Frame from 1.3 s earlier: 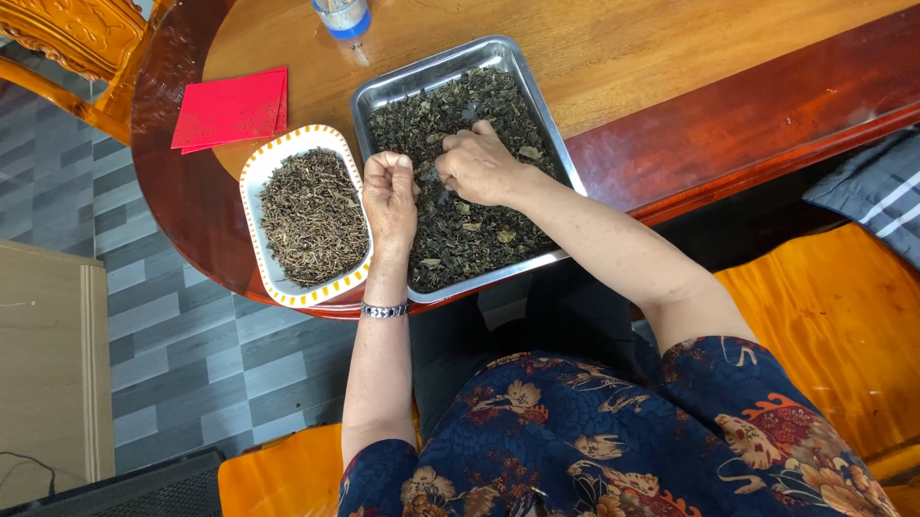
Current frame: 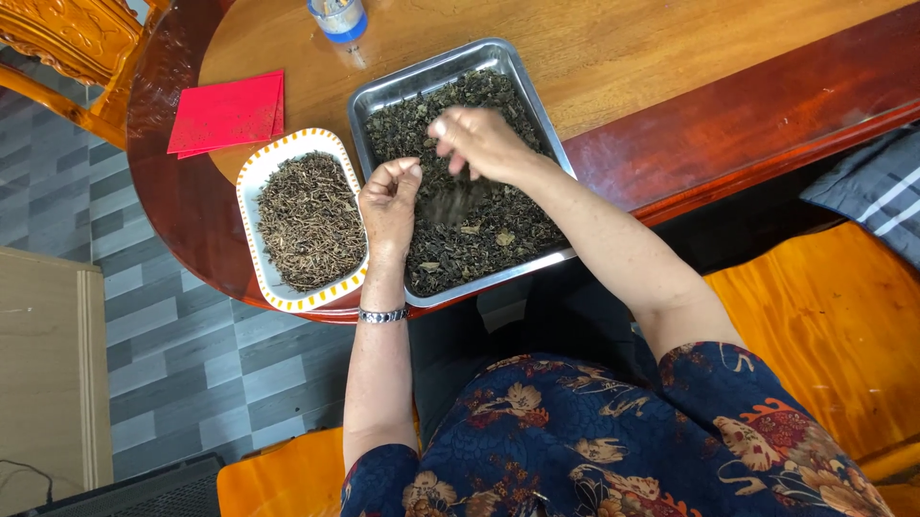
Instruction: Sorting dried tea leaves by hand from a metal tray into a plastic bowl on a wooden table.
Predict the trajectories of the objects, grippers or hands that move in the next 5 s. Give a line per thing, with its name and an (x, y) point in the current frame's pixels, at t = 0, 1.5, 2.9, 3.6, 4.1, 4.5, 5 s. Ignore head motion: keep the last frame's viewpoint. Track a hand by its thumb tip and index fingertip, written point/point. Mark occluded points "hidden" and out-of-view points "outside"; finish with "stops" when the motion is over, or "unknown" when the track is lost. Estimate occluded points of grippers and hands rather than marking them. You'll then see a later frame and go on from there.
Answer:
left hand: (420, 164)/(418, 156) (418, 166)/(417, 156) (410, 160)/(416, 157) (405, 160)/(413, 156) (415, 168)/(422, 166) (471, 188)/(472, 182) (467, 175)/(467, 177)
right hand: (440, 122)/(438, 138) (442, 165)/(429, 162) (440, 155)/(442, 158) (428, 153)/(429, 160) (452, 100)/(457, 92) (482, 112)/(474, 111) (489, 141)/(486, 140)

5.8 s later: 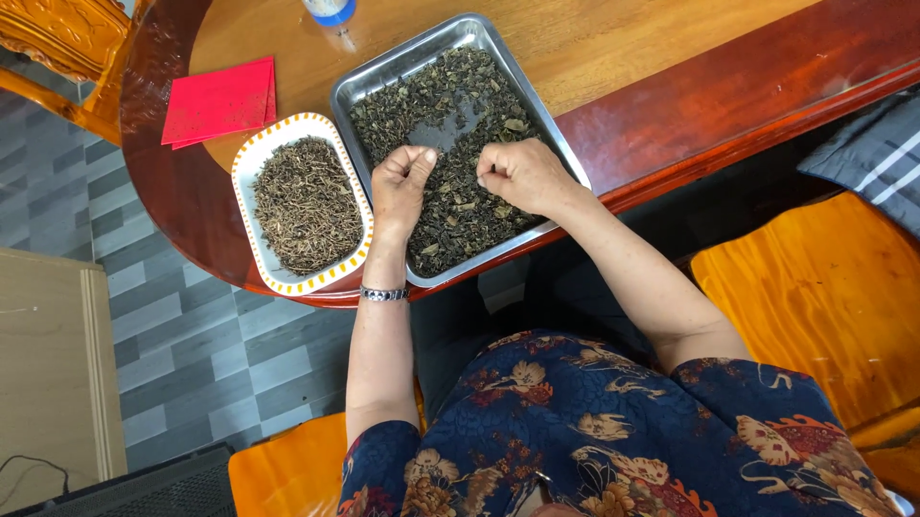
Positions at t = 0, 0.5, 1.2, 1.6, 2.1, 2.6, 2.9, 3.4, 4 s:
left hand: (435, 148)/(437, 150) (405, 142)/(418, 156) (398, 141)/(403, 157) (407, 143)/(404, 145) (428, 152)/(428, 146) (455, 172)/(448, 159) (458, 176)/(456, 168) (441, 160)/(445, 152) (463, 168)/(464, 159)
right hand: (480, 176)/(476, 175) (461, 137)/(454, 135) (458, 141)/(450, 141) (446, 100)/(445, 96) (441, 138)/(439, 135) (455, 146)/(454, 144) (453, 116)/(463, 132) (467, 116)/(461, 116) (457, 132)/(451, 127)

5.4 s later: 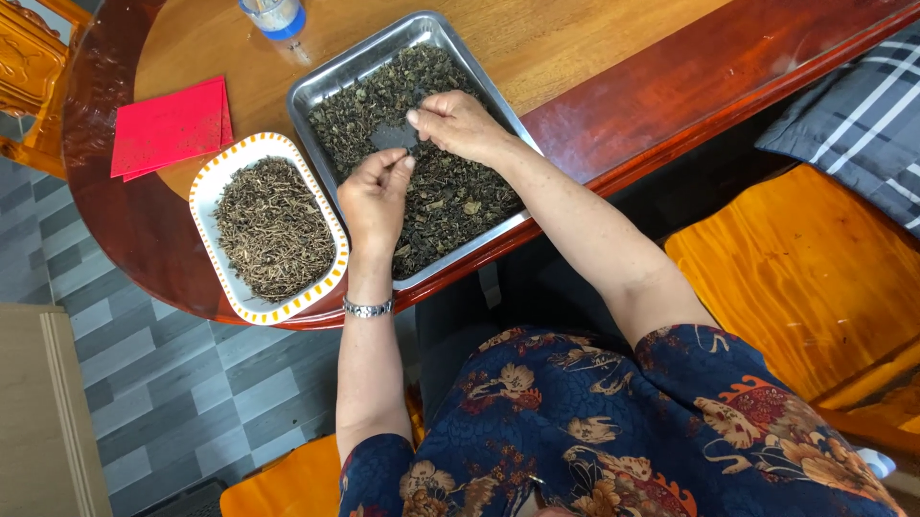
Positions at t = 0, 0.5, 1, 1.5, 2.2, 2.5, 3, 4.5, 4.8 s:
left hand: (410, 162)/(405, 153) (383, 368)/(380, 397) unknown
right hand: (410, 118)/(423, 137) (410, 97)/(413, 119) (172, 138)/(195, 161) (406, 68)/(388, 95) (435, 94)/(421, 122) (432, 96)/(425, 122) (427, 107)/(429, 128) (441, 152)/(446, 161) (437, 126)/(439, 133)

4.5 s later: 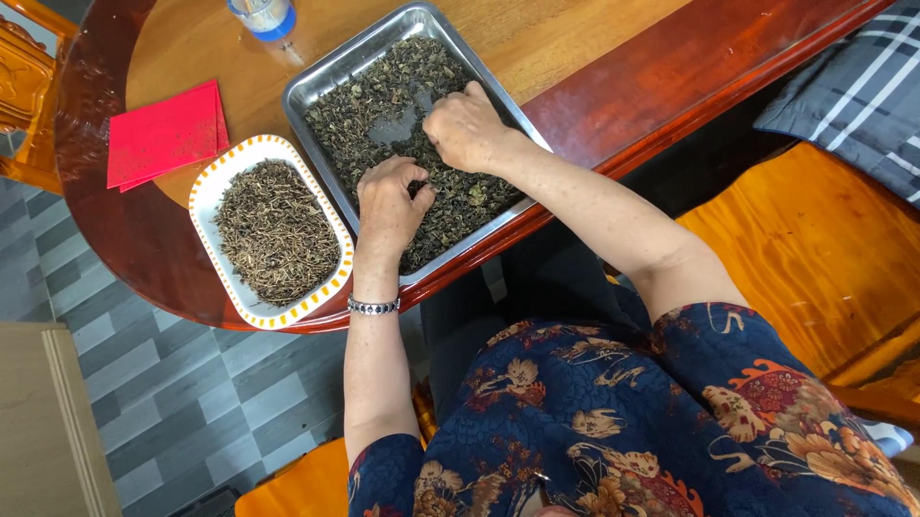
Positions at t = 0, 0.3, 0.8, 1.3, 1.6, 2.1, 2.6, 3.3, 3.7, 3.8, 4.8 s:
left hand: (433, 191)/(427, 175) (421, 173)/(418, 162) (456, 194)/(447, 185) (436, 190)/(433, 188) (417, 185)/(411, 190) (400, 165)/(401, 168) (395, 160)/(393, 161) (406, 165)/(405, 163) (389, 166)/(393, 170) (394, 173)/(396, 173) (424, 164)/(418, 160)
right hand: (443, 147)/(448, 156) (438, 121)/(440, 128) (435, 153)/(435, 151) (442, 127)/(443, 129) (459, 117)/(463, 117) (476, 131)/(463, 125) (477, 133)/(462, 128) (478, 141)/(462, 136) (482, 121)/(467, 121) (483, 112)/(466, 113) (478, 167)/(472, 159)

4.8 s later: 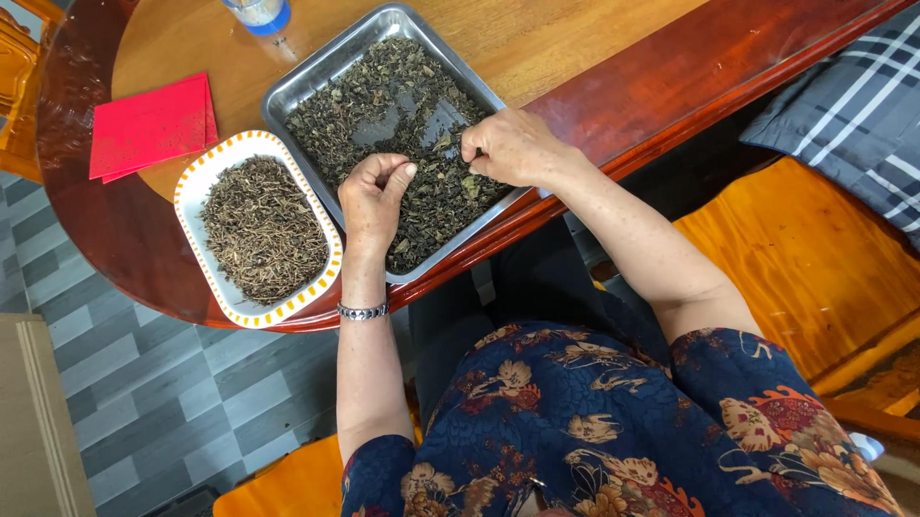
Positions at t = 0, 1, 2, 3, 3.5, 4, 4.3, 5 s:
dried tea leaves: (411, 155) (405, 152) (408, 152) (405, 155) (405, 155) (405, 155) (408, 161) (428, 163)
left hand: (416, 164)/(410, 160) (412, 172)/(410, 158) (419, 173)/(418, 159) (428, 180)/(432, 166) (419, 164)/(425, 151) (390, 139)/(392, 137) (368, 152)/(371, 158) (380, 151)/(385, 159)
right hand: (470, 169)/(465, 161) (487, 129)/(474, 123) (496, 171)/(500, 173) (468, 146)/(468, 157) (470, 153)/(467, 160) (432, 142)/(436, 147) (467, 163)/(471, 167) (413, 190)/(410, 171)

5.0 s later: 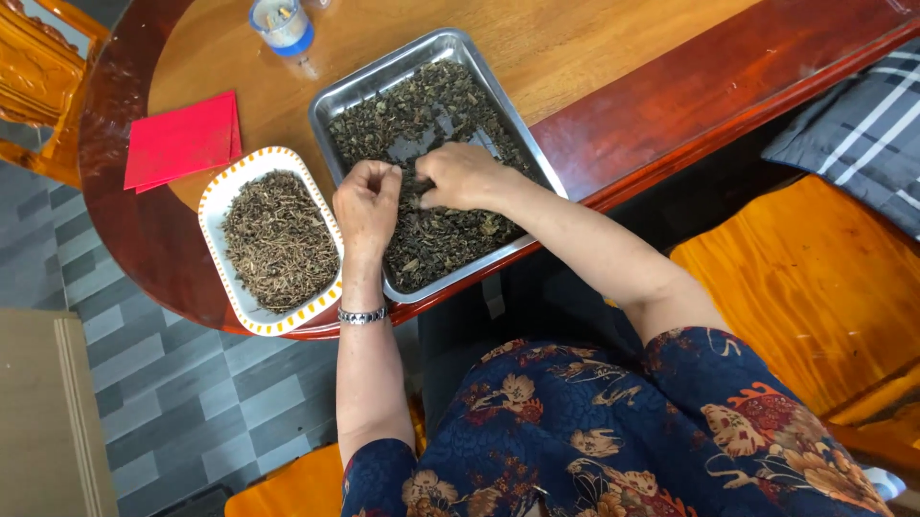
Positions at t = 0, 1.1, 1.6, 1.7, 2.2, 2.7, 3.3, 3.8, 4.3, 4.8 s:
left hand: (392, 168)/(396, 176) (384, 145)/(398, 146) (392, 149)/(395, 144) (394, 152)/(395, 147) (425, 162)/(418, 146) (403, 160)/(396, 145) (445, 195)/(444, 175) (420, 173)/(417, 177) (377, 147)/(375, 132) (403, 114)/(402, 107)
right hand: (423, 206)/(421, 187) (441, 121)/(453, 132) (441, 146)/(443, 151) (436, 135)/(436, 131) (423, 153)/(427, 163) (444, 139)/(468, 145) (442, 127)/(462, 141) (441, 127)/(458, 141) (441, 129)/(451, 143) (438, 146)/(448, 163)

